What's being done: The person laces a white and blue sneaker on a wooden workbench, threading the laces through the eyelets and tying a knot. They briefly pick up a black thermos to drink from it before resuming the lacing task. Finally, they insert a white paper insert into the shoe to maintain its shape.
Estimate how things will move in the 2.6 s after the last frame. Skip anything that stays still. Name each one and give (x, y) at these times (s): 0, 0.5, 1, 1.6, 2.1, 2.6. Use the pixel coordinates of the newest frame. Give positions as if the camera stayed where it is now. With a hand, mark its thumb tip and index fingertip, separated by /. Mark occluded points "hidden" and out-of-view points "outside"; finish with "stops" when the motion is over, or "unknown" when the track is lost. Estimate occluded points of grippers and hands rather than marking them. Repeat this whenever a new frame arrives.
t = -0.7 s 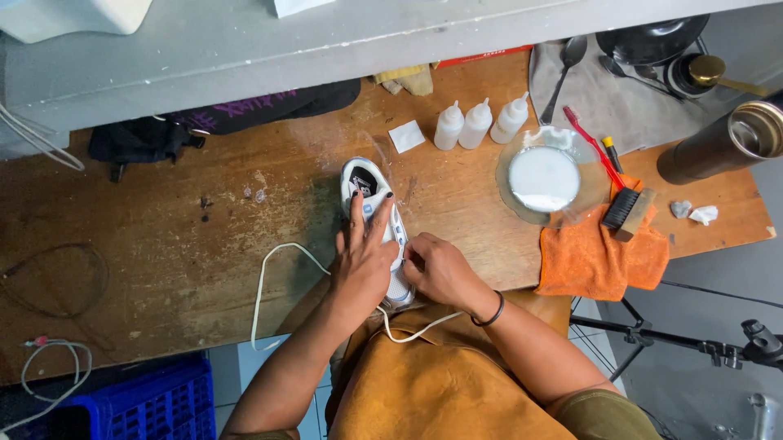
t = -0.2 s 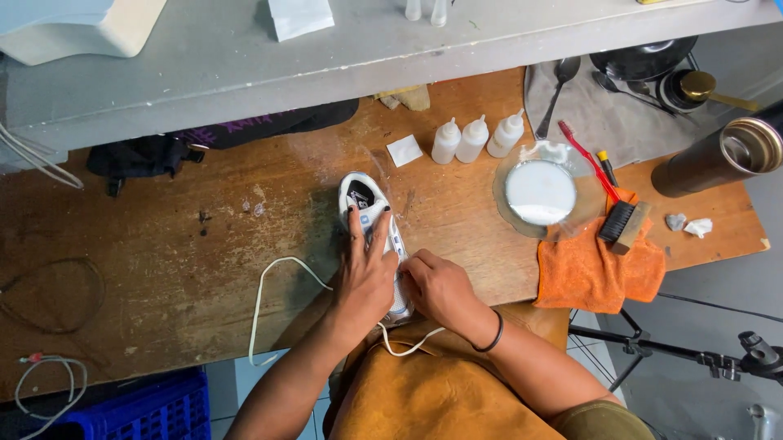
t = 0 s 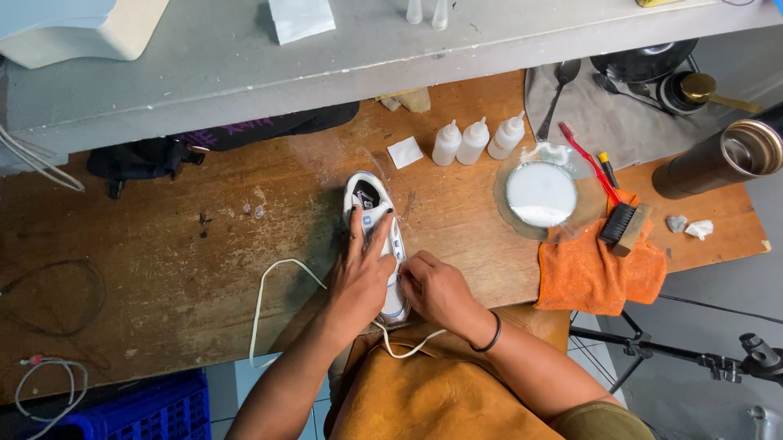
white shoelace: (383, 328) (382, 327) (370, 253) (401, 292) (402, 302) (428, 291)
left hand: (381, 266)/(390, 268) (385, 261)/(387, 261) (286, 223)/(295, 222) (390, 367)/(390, 365) outside (381, 233)/(377, 218)
right hand: (402, 277)/(405, 274) (401, 279)/(394, 261) (406, 280)/(395, 261) (410, 284)/(401, 258) (408, 301)/(396, 295) (413, 288)/(403, 292)

